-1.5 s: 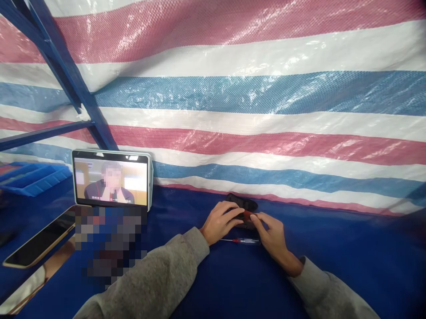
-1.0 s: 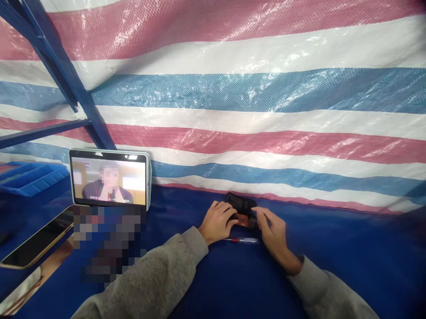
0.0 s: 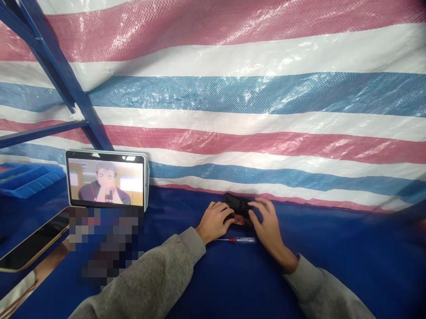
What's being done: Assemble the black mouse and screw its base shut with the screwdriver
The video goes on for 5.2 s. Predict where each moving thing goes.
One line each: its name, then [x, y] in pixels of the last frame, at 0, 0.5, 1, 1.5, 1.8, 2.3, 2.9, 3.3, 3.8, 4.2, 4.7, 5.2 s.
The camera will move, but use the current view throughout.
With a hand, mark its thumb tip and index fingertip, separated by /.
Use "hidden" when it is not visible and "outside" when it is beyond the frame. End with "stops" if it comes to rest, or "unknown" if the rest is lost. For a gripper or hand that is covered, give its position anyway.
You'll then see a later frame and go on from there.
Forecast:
black mouse top shell: [238, 203] [238, 203] [242, 206] [240, 214] [241, 217] [240, 218] [238, 218] [237, 217] [240, 213] [238, 214] [238, 215] hidden
black mouse base: [244, 223] [243, 223] [244, 222] [241, 223] [242, 227] [241, 228] [240, 227] [239, 226] [241, 218] [239, 215] [239, 213] [236, 213]
small screwdriver with clear and red handle: [237, 239] [237, 239] [237, 239] [237, 239] [237, 239] [237, 239] [237, 239] [237, 239] [237, 239] [237, 239] [237, 240] [241, 204]
left hand: [235, 220]/[235, 214] [236, 219]/[234, 214] [236, 216]/[234, 194] [241, 225]/[238, 202] [239, 235]/[240, 201] [238, 232]/[239, 201] [238, 232]/[239, 201] [238, 231]/[240, 202] [236, 216]/[234, 199] [239, 222]/[241, 207] [237, 219]/[241, 208] [222, 199]/[229, 201]
right hand: [252, 210]/[249, 205] [250, 210]/[248, 210] [254, 200]/[257, 206] [244, 224]/[238, 202] [248, 225]/[241, 206] [246, 226]/[238, 208] [244, 227]/[237, 209] [243, 226]/[235, 210] [248, 220]/[241, 206] [247, 213]/[243, 205] [257, 245]/[253, 242] [247, 196]/[248, 202]

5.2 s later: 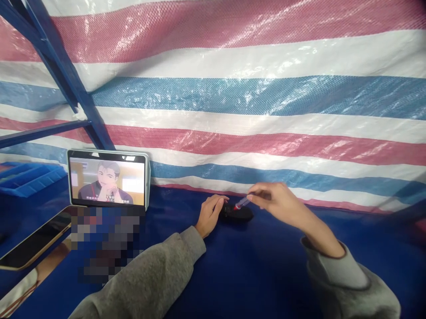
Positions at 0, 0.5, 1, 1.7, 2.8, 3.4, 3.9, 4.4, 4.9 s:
small screwdriver with clear and red handle: [242, 204] [244, 196] [245, 195] [243, 195] [256, 191] [258, 195] [254, 198] stops
left hand: [223, 199]/[230, 201] [230, 207]/[232, 203] [228, 204]/[229, 204] [224, 201]/[225, 203] [232, 208]/[234, 198] [240, 223]/[243, 208] stops
right hand: [248, 196]/[248, 202] [255, 191]/[255, 192] [257, 189]/[257, 189] [255, 187]/[255, 195] [263, 180]/[264, 184] [256, 185]/[258, 189] [251, 188]/[253, 192] [251, 191]/[258, 198] [254, 196]/[253, 197]

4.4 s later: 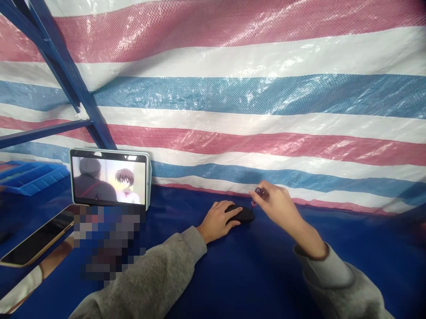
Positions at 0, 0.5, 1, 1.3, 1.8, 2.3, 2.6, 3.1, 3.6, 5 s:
right hand: [252, 191]/[258, 198] [255, 196]/[254, 197] [259, 194]/[255, 193] [254, 196]/[255, 198] [261, 195]/[254, 192] [252, 194]/[251, 194] [258, 195]/[258, 201] [252, 196]/[250, 193] [253, 194]/[255, 194] [252, 195]/[252, 190]

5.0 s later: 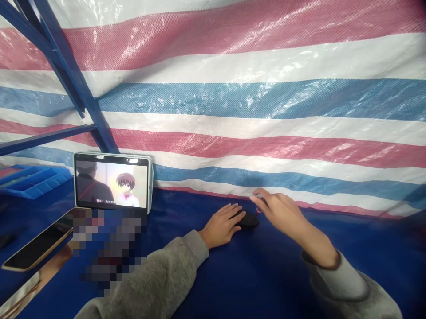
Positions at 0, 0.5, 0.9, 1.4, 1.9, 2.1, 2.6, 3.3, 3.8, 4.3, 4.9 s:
small screwdriver with clear and red handle: [259, 208] [260, 211] [261, 211] [260, 209] [259, 209] [261, 210] [261, 210] [260, 210] [245, 243] [239, 251] [239, 251]
right hand: [254, 198]/[254, 194] [259, 198]/[256, 201] [258, 199]/[254, 197] [257, 198]/[254, 195] [257, 197]/[255, 197] [257, 197]/[256, 196] [259, 197]/[258, 200] [256, 198]/[259, 200] [253, 241]/[246, 242] [247, 227]/[244, 214] [247, 225]/[246, 213]

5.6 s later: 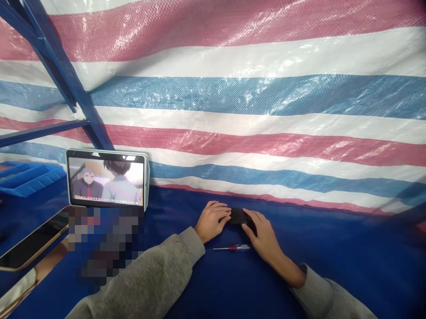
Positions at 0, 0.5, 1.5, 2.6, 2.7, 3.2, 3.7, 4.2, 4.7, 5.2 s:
small screwdriver with clear and red handle: [235, 248] [235, 248] [235, 248] [235, 248] [237, 247] [252, 205] [252, 200] [253, 202] stops
left hand: [232, 215]/[235, 216] [231, 215]/[235, 217] [234, 226]/[238, 210] [237, 221]/[240, 207] [238, 225]/[239, 208] [236, 222]/[240, 210] stops
right hand: [244, 223]/[243, 210] [244, 223]/[242, 210] [244, 222]/[243, 210] [247, 230]/[248, 234] [252, 250]/[248, 244] [254, 195]/[254, 200] [254, 195]/[253, 200] [256, 195]/[255, 201] [257, 194]/[256, 200] [254, 193]/[253, 197]

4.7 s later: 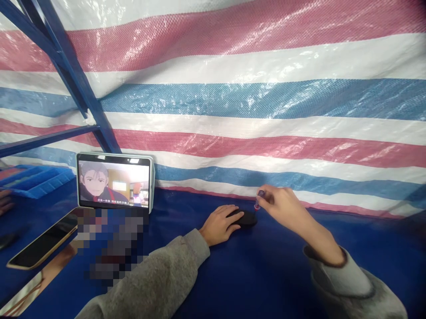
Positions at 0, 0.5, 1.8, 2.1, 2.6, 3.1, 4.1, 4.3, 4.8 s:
right hand: [261, 196]/[260, 203] [258, 196]/[257, 200] [262, 200]/[253, 195] [262, 203]/[249, 196] [264, 197]/[254, 191] [263, 195]/[254, 190] [259, 199]/[248, 193] stops

